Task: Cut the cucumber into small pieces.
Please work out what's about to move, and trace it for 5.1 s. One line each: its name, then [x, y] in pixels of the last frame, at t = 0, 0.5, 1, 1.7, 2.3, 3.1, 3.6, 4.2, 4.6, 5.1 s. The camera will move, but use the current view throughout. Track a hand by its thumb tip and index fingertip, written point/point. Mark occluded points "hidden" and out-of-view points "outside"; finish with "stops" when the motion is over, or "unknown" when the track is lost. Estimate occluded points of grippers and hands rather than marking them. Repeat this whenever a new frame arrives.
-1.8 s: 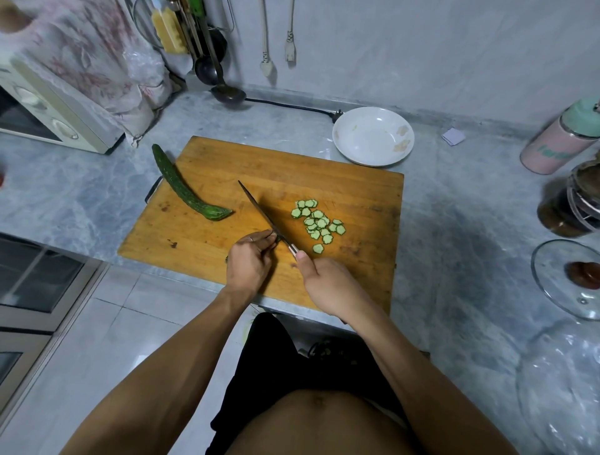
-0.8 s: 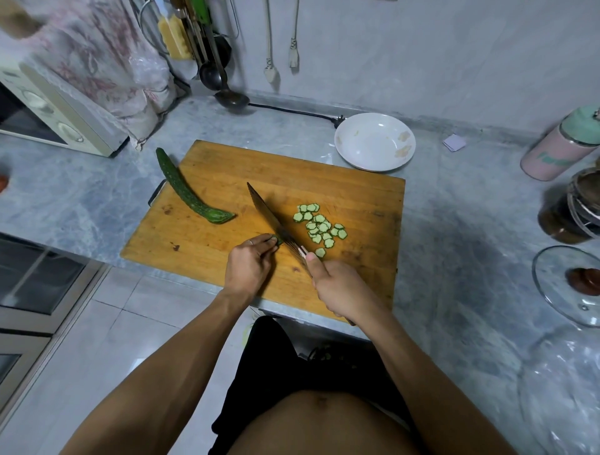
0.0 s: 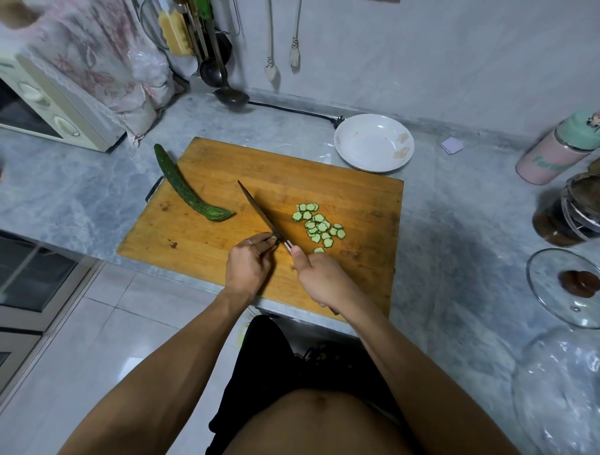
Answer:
cleaver with patterned blade: [266, 220] [299, 215] [288, 220] [276, 220] [295, 217] [274, 223] [271, 213] [277, 221] [274, 224] [269, 221]
right hand: [295, 242]/[304, 284] [322, 235]/[322, 274] [318, 245]/[325, 287] [309, 246]/[316, 288] [319, 236]/[320, 278] [307, 251]/[317, 292] [298, 240]/[302, 280] [312, 248]/[316, 289] [309, 253]/[321, 297] [298, 246]/[297, 285]

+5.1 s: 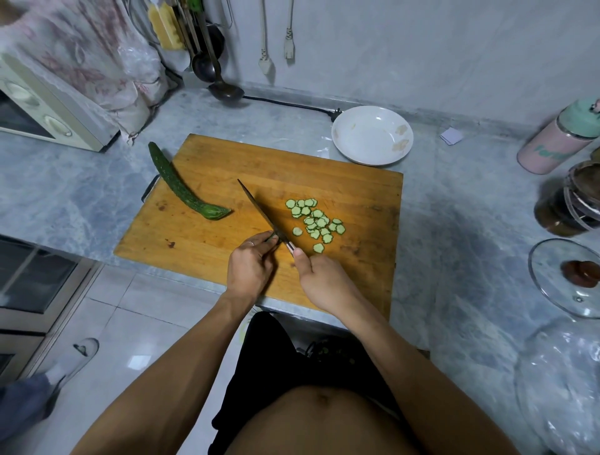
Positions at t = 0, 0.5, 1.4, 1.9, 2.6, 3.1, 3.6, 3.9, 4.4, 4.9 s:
cleaver with patterned blade: [267, 219] [290, 214] [269, 221] [268, 218] [294, 216] [323, 232] [332, 240] [334, 241] [334, 242] [328, 224]
short cucumber piece: [273, 242] [270, 240] [271, 240] [271, 242] [270, 241] [258, 250] [258, 250] [258, 250] [258, 250] hidden
left hand: [266, 255]/[275, 242] [267, 253]/[276, 241] [267, 252]/[273, 240] [266, 253]/[273, 242] [267, 250]/[274, 236] [320, 307]/[327, 300] [316, 316]/[334, 318] [314, 318]/[337, 316] [322, 310]/[326, 309] [287, 222]/[293, 218]
right hand: [296, 244]/[297, 283] [317, 237]/[320, 276] [304, 249]/[320, 292] [297, 246]/[300, 285] [320, 237]/[321, 277] [360, 257]/[362, 296] [367, 266]/[370, 304] [371, 265]/[373, 302] [371, 268]/[373, 304] [367, 266]/[384, 298]

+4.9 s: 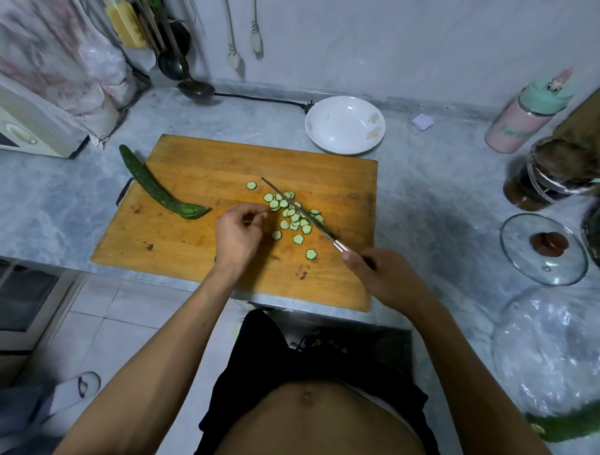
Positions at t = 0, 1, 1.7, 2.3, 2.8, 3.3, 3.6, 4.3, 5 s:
cleaver with patterned blade: [302, 212] [299, 230] [273, 203] [262, 212] [261, 205] [253, 210] [250, 208] [265, 205] [250, 207]
short cucumber piece: hidden hidden [246, 239] [233, 239] [250, 230] stops
left hand: [263, 214]/[269, 209] [266, 209]/[277, 211] [251, 244]/[250, 230] [234, 242]/[234, 230] [250, 238]/[255, 226] stops
right hand: [343, 250]/[361, 281] [312, 257]/[338, 259] [310, 234]/[324, 267] [293, 227]/[291, 264] [294, 230]/[299, 267] [289, 239]/[294, 271] [285, 237]/[290, 270] [292, 224]/[294, 264] [285, 231]/[287, 269]

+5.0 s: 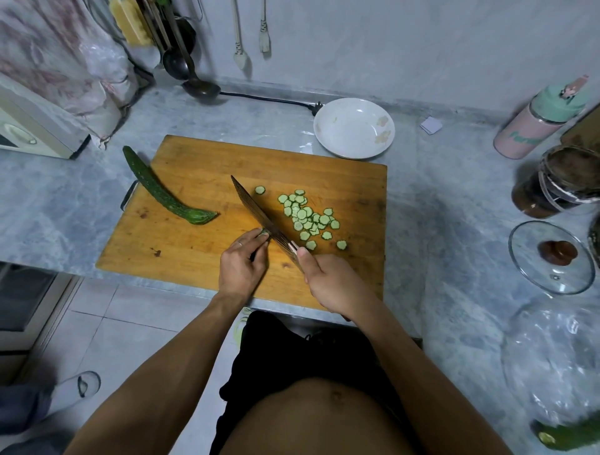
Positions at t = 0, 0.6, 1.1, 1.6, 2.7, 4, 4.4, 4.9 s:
right hand: [300, 243]/[303, 282] [299, 236]/[300, 277] [304, 246]/[313, 283] [297, 250]/[300, 289] [301, 244]/[308, 282] [291, 237]/[302, 278] [299, 242]/[307, 281] [288, 249]/[297, 290]

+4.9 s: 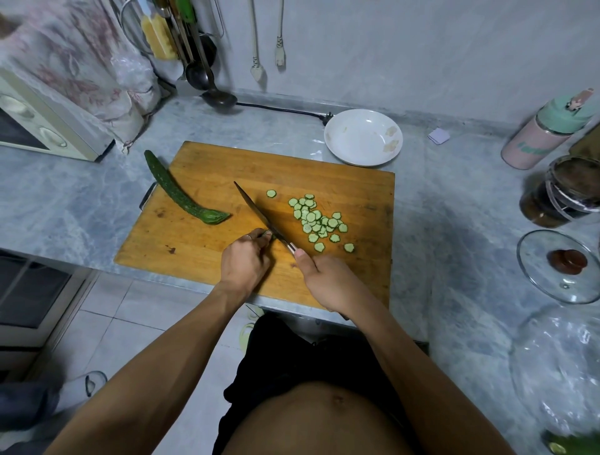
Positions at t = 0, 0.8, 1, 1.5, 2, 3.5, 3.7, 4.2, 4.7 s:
cleaver with patterned blade: [266, 221] [287, 216] [277, 213] [262, 223] [260, 217] [259, 219] [256, 217] [284, 214] [264, 221]
right hand: [297, 246]/[304, 286] [313, 240]/[317, 278] [306, 241]/[313, 281] [295, 249]/[301, 287] [291, 240]/[295, 278] [285, 248]/[296, 288] [282, 244]/[290, 282] [308, 235]/[315, 274] [296, 246]/[308, 286]

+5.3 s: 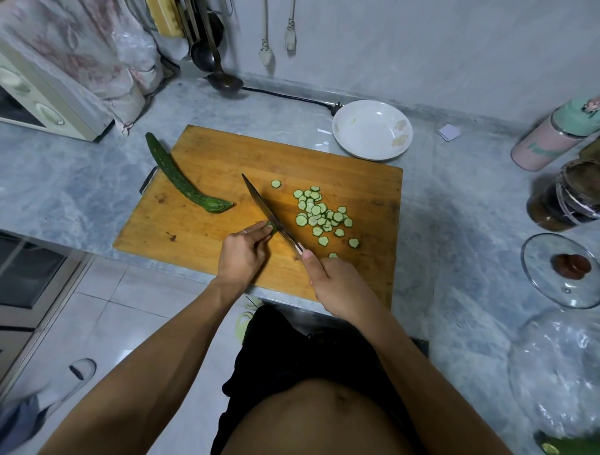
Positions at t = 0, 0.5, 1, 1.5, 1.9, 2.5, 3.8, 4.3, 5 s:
cleaver with patterned blade: [273, 218] [270, 214] [284, 211] [304, 222] [313, 244] [315, 248] [268, 220] [273, 216] [284, 215]
left hand: [259, 241]/[269, 230] [259, 244]/[269, 230] [259, 241]/[269, 229] [282, 221]/[286, 213] [292, 225]/[305, 218] [320, 227]/[319, 218] [267, 238]/[267, 233] [266, 242]/[269, 234] [265, 244]/[270, 233]
right hand: [305, 246]/[310, 286] [300, 241]/[306, 284] [305, 234]/[310, 274] [326, 254]/[348, 257] [326, 273]/[350, 270] [325, 271]/[350, 271] [300, 252]/[316, 283] [304, 240]/[311, 274] [305, 243]/[315, 279]

